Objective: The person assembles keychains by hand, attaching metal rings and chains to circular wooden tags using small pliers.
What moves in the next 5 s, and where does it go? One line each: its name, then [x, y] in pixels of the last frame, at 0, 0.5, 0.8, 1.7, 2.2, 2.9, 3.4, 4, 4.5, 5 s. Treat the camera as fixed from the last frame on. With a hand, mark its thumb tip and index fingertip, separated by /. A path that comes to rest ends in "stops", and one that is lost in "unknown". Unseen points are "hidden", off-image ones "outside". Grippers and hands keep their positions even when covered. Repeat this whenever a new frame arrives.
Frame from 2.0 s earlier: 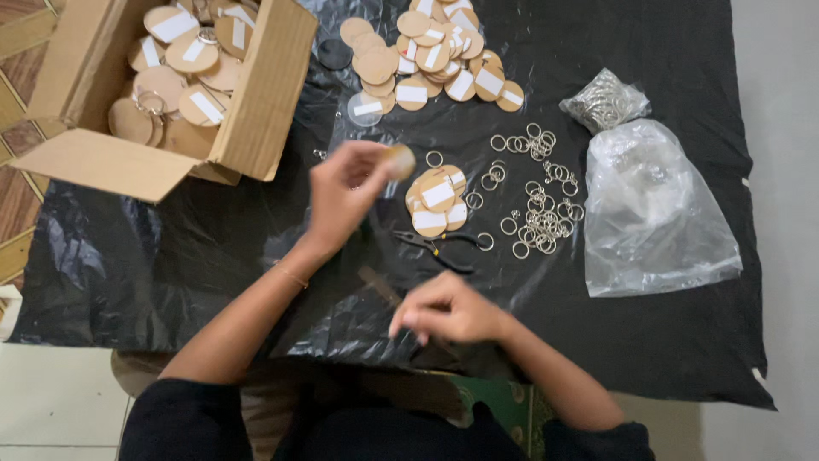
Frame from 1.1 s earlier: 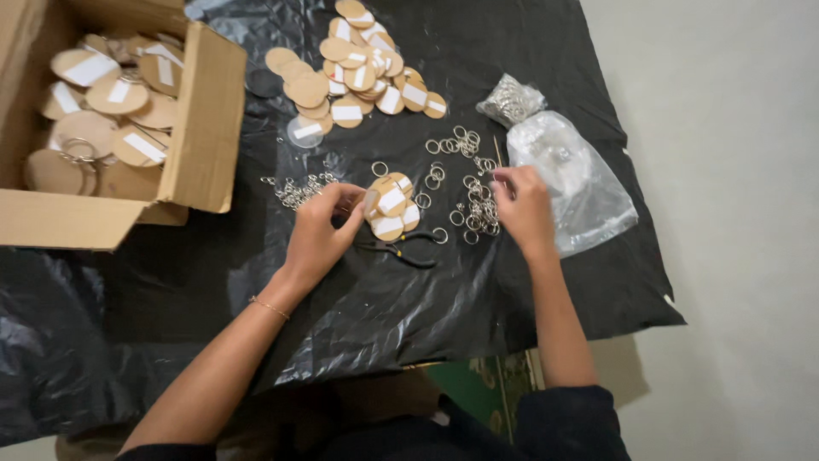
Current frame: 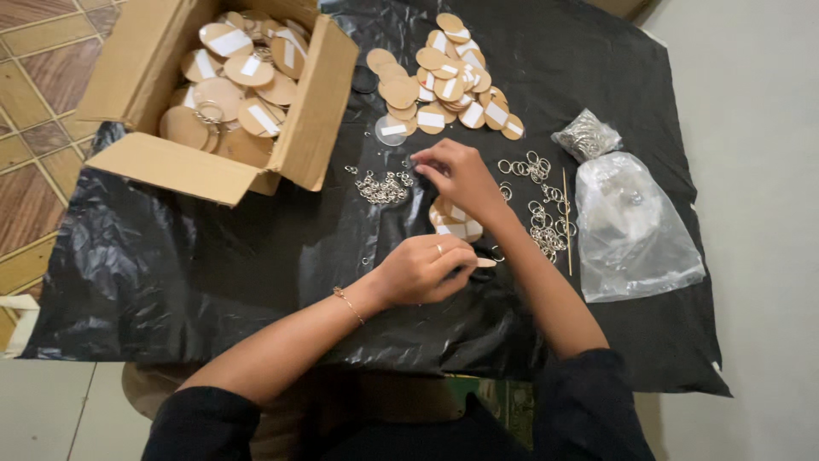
plain round wooden tag: [484, 262] [441, 208] [443, 205] [461, 215] [464, 217] [466, 214] [464, 215] [453, 217] [447, 216] [458, 216]
left hand: [473, 267]/[477, 260] [436, 211]/[434, 198] [437, 203]/[439, 191] [461, 214]/[470, 215] [460, 217]/[476, 219] [464, 221]/[478, 227] [471, 225]/[476, 230] [467, 227]/[465, 196] [459, 222]/[453, 198] [466, 226]/[475, 213]
right hand: [416, 169]/[416, 160] [424, 168]/[426, 157] [477, 189]/[471, 177] [475, 221]/[475, 212] [477, 224]/[476, 214] [477, 226]/[474, 220] [476, 222]/[474, 222] [477, 215]/[474, 222] [464, 224]/[469, 217] [469, 227]/[481, 224]

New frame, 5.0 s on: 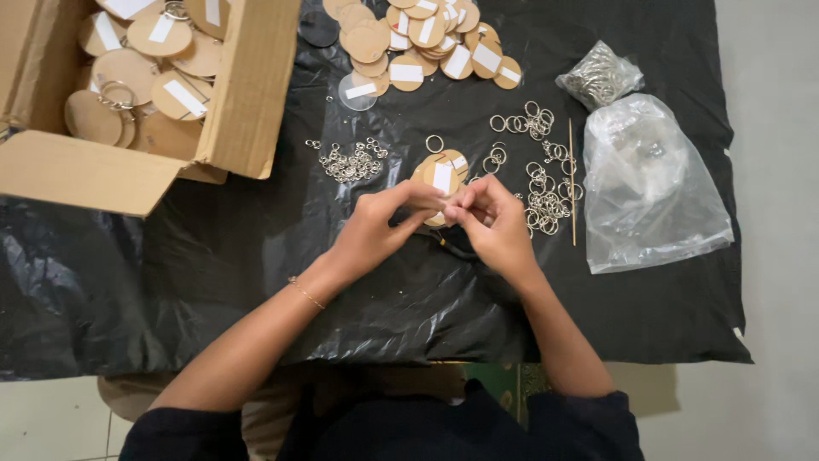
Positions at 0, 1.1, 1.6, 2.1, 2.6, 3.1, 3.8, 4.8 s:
black-handled pliers: [448, 243] [448, 243] [448, 243] [448, 243] [448, 243] [448, 243] [441, 239] [453, 195]
plain round wooden tag: [427, 201] [418, 197] [423, 201] [423, 201] [424, 199] [408, 186] [373, 153] [400, 184]
metal key ring with chain: hidden [502, 170] [455, 202] [453, 204] [456, 205] [426, 198] [394, 173] hidden
left hand: [438, 212]/[446, 197] [424, 204]/[415, 174] [428, 210]/[422, 180] [428, 210]/[422, 181] [427, 210]/[421, 180] [419, 191]/[408, 160] [377, 150]/[365, 122] [409, 187]/[405, 149]
right hand: [448, 207]/[461, 204] [509, 168]/[506, 164] [450, 206]/[457, 193] [449, 205]/[457, 194] [447, 207]/[455, 197] [440, 217]/[452, 188] [454, 234]/[453, 258] [455, 213]/[467, 212]

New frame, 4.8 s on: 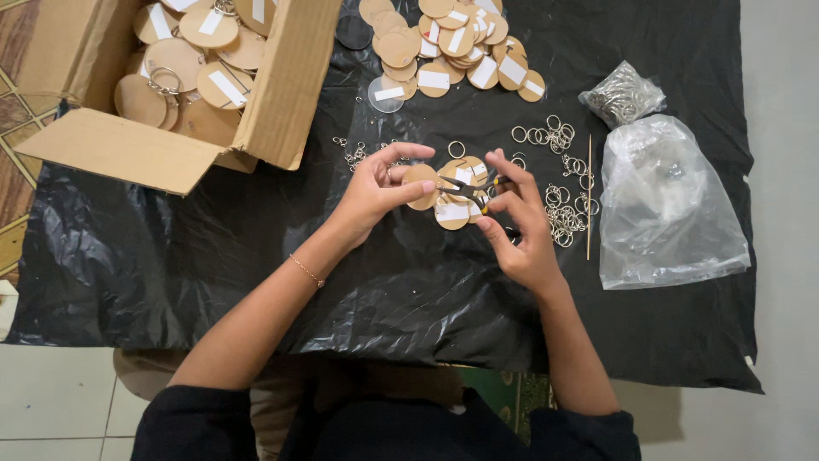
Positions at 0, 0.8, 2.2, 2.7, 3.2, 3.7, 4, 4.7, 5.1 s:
black-handled pliers: [479, 196] [478, 205] [465, 227] [427, 259] [426, 259] [419, 263] [418, 267] [431, 266] [431, 266]
plain round wooden tag: [420, 187] [422, 193] hidden [242, 38] stops
small metal jump ring: hidden hidden hidden hidden hidden hidden [428, 174] [469, 212] [498, 200]
left hand: [433, 188]/[431, 151] [434, 198]/[435, 156] [281, 89]/[320, 50] [349, 139]/[365, 133] [365, 153]/[355, 149] [372, 154]/[376, 128] [429, 184]/[429, 148] [466, 218]/[466, 193] [475, 201]/[463, 168]
right hand: [476, 215]/[488, 215] [476, 217]/[483, 217] [474, 247]/[477, 250] [435, 275]/[450, 271] [433, 274]/[447, 271] [426, 281]/[441, 277] [427, 264]/[437, 263] [473, 215]/[475, 210] [503, 206]/[507, 204]

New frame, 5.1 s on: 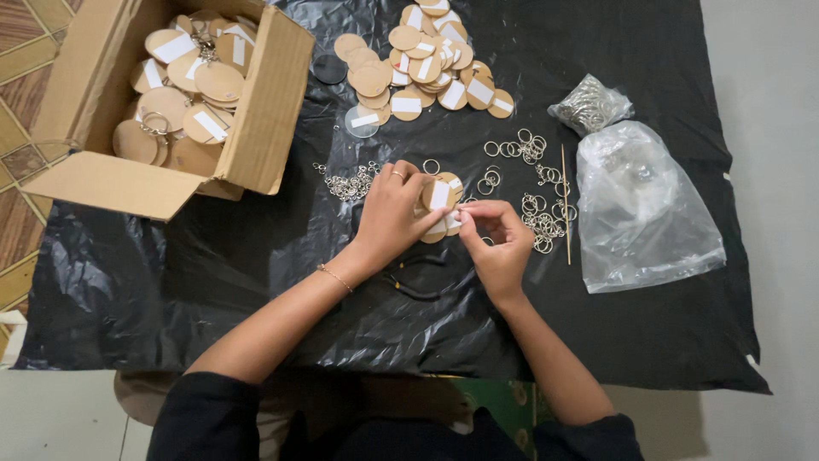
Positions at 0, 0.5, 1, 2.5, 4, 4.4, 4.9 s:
round wooden tag with white label: [438, 195] [427, 210] [424, 218] [415, 225] [421, 231] [419, 237] [422, 229]
small metal jump ring: [458, 207] [454, 202] [443, 210] [434, 219] [435, 218] [430, 225] [407, 194]
left hand: [443, 211]/[429, 182] [435, 210]/[435, 200] [430, 215]/[433, 207] [427, 222]/[436, 211] [430, 213]/[438, 209] [426, 227]/[430, 200] [405, 203]/[400, 157]
right hand: [463, 213]/[467, 210] [460, 202]/[461, 200] [448, 209]/[447, 207] [436, 220]/[439, 218] [436, 226]/[440, 223] [430, 229]/[429, 232] [415, 260]/[426, 246]

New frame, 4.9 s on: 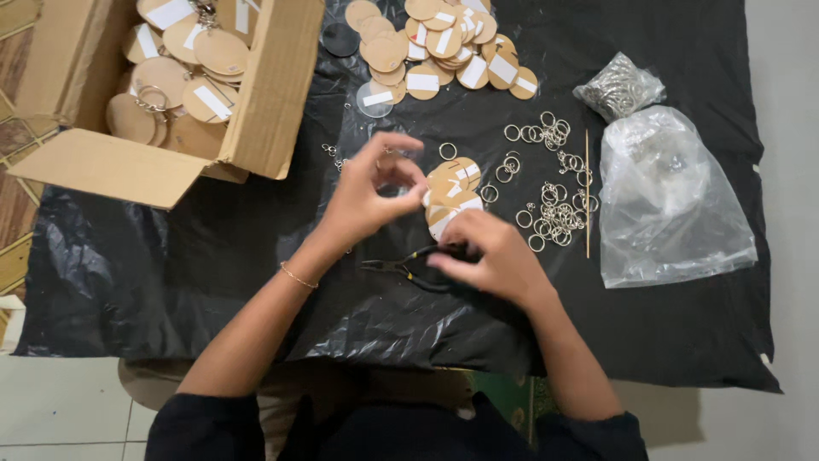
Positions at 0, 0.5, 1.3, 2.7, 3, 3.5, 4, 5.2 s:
black-handled pliers: [413, 266] [414, 270] [453, 191] [451, 194] [452, 196] [454, 198] [454, 199] [458, 214]
small metal jump ring: [427, 184] [403, 149] [409, 160] [413, 170] [413, 179] [414, 182] [418, 186] hidden
left hand: [426, 194]/[422, 144] [394, 154]/[371, 97] [402, 166]/[378, 92] [407, 178]/[391, 104] [410, 187]/[399, 108] [410, 189]/[402, 112] [432, 208]/[429, 177] [277, 73]/[289, 71]
right hand: [435, 257]/[447, 242] [431, 293]/[455, 288] [457, 223]/[460, 224] [453, 233]/[452, 233] [457, 229]/[458, 229] [460, 227]/[463, 229] [458, 227]/[465, 227] [461, 240]/[473, 248]

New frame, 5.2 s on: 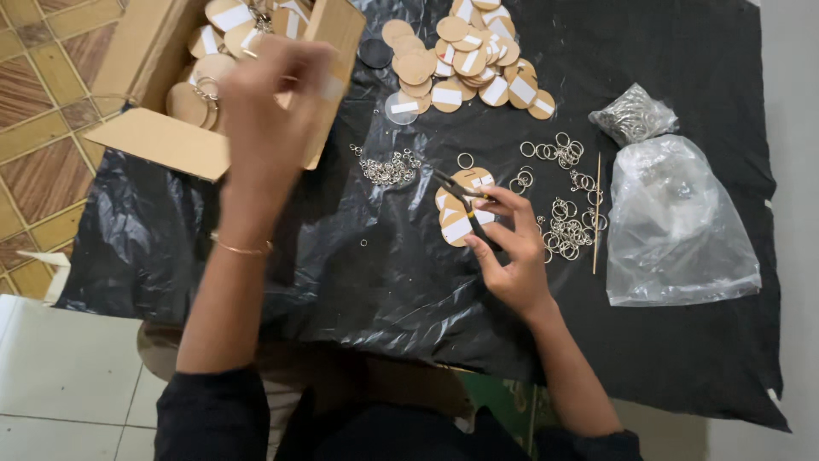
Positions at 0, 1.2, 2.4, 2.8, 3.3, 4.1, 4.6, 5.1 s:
black-handled pliers: [467, 201] [428, 261] [429, 246] stops
round wooden tag with white label: [458, 229] [437, 206] [450, 227] [436, 243] [425, 255] [445, 215] [438, 216] [436, 224]
left hand: [321, 68]/[331, 66] [441, 185]/[438, 139] [452, 220]/[466, 181] [455, 225]/[463, 190] [414, 287]/[443, 248] [447, 225]/[446, 203] [454, 223]/[458, 211] [446, 228]/[449, 222]
right hand: [469, 233]/[479, 243] [420, 288]/[442, 279] [461, 223]/[459, 218] [461, 225]/[462, 226] [474, 216]/[471, 215] [459, 223]/[464, 213] [457, 220]/[461, 213] [459, 220]/[463, 220]

